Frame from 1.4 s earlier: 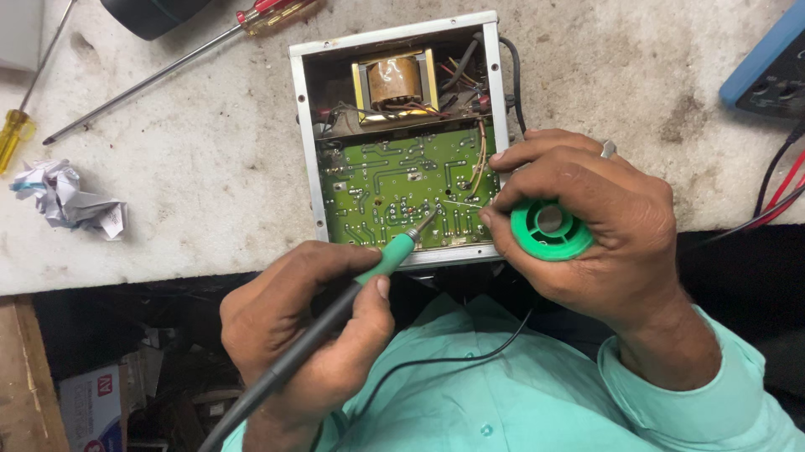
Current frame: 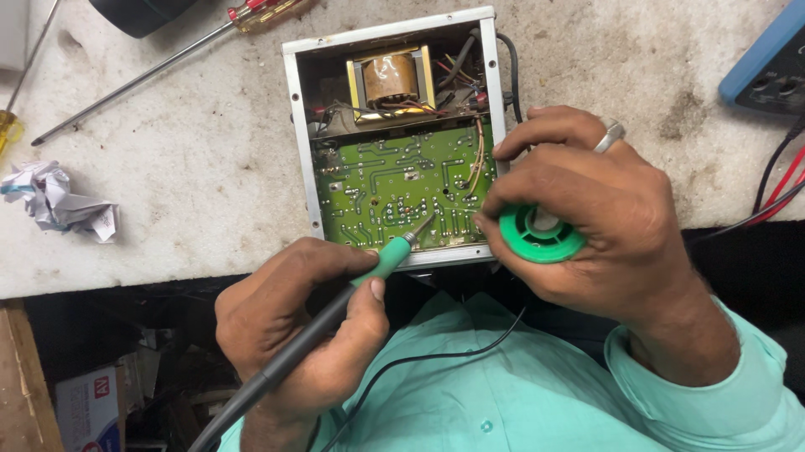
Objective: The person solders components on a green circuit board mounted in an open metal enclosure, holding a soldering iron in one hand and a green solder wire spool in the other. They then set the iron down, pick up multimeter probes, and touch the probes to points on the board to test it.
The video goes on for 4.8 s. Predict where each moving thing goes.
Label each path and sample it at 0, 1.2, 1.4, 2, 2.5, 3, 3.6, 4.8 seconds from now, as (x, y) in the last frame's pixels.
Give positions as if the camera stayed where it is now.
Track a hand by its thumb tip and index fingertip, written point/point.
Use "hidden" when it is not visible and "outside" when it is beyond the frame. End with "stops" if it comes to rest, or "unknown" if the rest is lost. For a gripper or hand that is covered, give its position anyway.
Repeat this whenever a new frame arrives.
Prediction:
green and black soldering iron: (350, 294) (352, 290) (352, 290) (351, 290) (355, 291) (352, 301) (447, 371) (357, 295)
green solder wire spool: (542, 230) (516, 230) (526, 231) (518, 229) (623, 289) (594, 339) (540, 380) (569, 243)
left hand: (369, 280)/(364, 259) (370, 276)/(366, 254) (370, 276)/(366, 254) (370, 275)/(367, 254) (377, 277)/(374, 258) (378, 282)/(361, 255) (480, 425)/(483, 388) (382, 287)/(372, 255)
right hand: (479, 223)/(496, 206) (463, 228)/(474, 210) (467, 227)/(478, 208) (469, 228)/(476, 210) (542, 255)/(565, 248) (526, 345)/(556, 316) (509, 414)/(507, 354) (504, 236)/(524, 212)

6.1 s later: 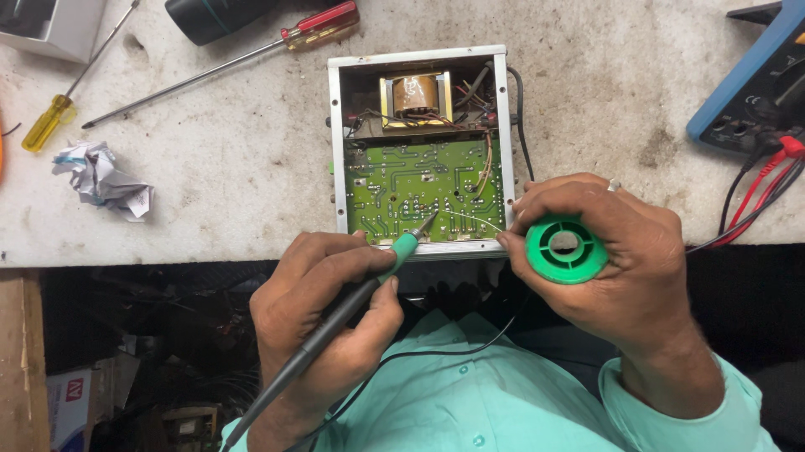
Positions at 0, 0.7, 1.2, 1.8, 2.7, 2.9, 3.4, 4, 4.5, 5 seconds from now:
green and black soldering iron: (366, 288) (357, 282) (356, 279) (356, 278) (320, 257) (325, 268) (333, 269) (329, 264) stops
green solder wire spool: (566, 249) (560, 248) (551, 247) (575, 242) (551, 205) (532, 198) (527, 208) stops
left hand: (389, 287)/(384, 253) (380, 270)/(369, 247) (382, 266)/(370, 242) (382, 262)/(372, 241) (344, 257)/(329, 229) (350, 254)/(341, 234) (361, 253)/(354, 233) stops
right hand: (505, 242)/(526, 218) (502, 243)/(522, 216) (495, 242)/(515, 219) (509, 232)/(531, 206) (493, 204)/(515, 175) (478, 195)/(490, 170) (474, 209)/(488, 189) stops

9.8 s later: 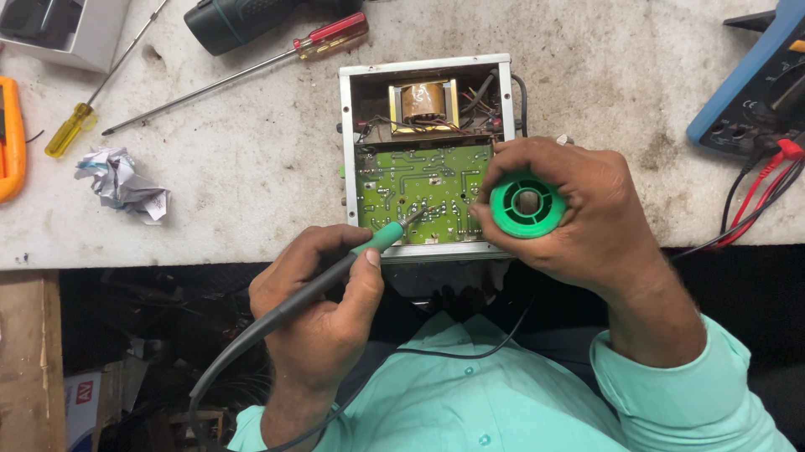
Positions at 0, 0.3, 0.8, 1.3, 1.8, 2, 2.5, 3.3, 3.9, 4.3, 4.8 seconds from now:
green and black soldering iron: (343, 266) (331, 267) (343, 268) (343, 267) (346, 269) (347, 268) (347, 268) (396, 300) (334, 272) (338, 279) (346, 276)
green solder wire spool: (526, 206) (528, 208) (517, 214) (516, 222) (506, 239) (509, 234) (499, 237) (553, 324) (592, 277) (543, 265) (525, 265)
left hand: (368, 253)/(362, 234) (357, 250)/(349, 234) (368, 252)/(362, 236) (368, 253)/(362, 237) (373, 252)/(366, 235) (373, 253)/(367, 237) (373, 252)/(366, 235) (424, 320)/(440, 296) (371, 275)/(338, 215) (366, 267)/(358, 244) (372, 267)/(362, 242)
right hand: (479, 214)/(489, 184) (474, 214)/(487, 187) (468, 213)/(483, 195) (468, 215)/(484, 198) (462, 227)/(476, 210) (462, 223)/(476, 203) (461, 229)/(469, 206) (484, 330)/(506, 288) (523, 278)/(541, 248) (485, 242)/(511, 233) (469, 240)/(494, 231)

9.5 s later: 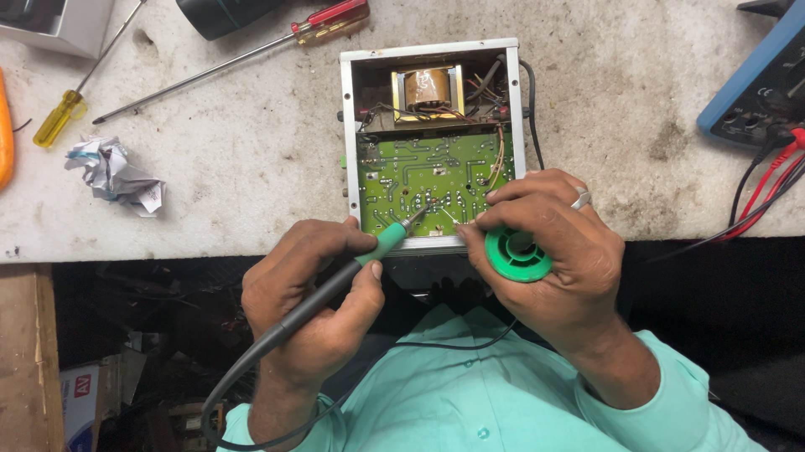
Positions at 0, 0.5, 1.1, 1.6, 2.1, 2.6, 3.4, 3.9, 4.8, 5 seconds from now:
green and black soldering iron: (348, 272) (348, 272) (337, 273) (353, 276) (353, 275) (350, 277) (346, 267) (334, 261) (336, 262) (330, 270)
green solder wire spool: (518, 252) (532, 249) (516, 240) (522, 244) (521, 247) (525, 244) (503, 226) (503, 226) (515, 223) (530, 227)
left hand: (371, 267)/(366, 242) (370, 268)/(365, 243) (359, 264)/(352, 240) (375, 269)/(369, 243) (374, 272)/(368, 245) (372, 274)/(366, 246) (368, 259)/(359, 237) (358, 255)/(356, 233) (358, 257)/(357, 236) (352, 254)/(343, 233)
right hand: (461, 233)/(484, 224) (472, 230)/(497, 217) (461, 222)/(484, 212) (465, 231)/(488, 219) (465, 229)/(487, 220) (471, 224)/(495, 212) (450, 214)/(470, 201) (452, 215)/(470, 202) (458, 213)/(480, 199) (466, 213)/(489, 196)

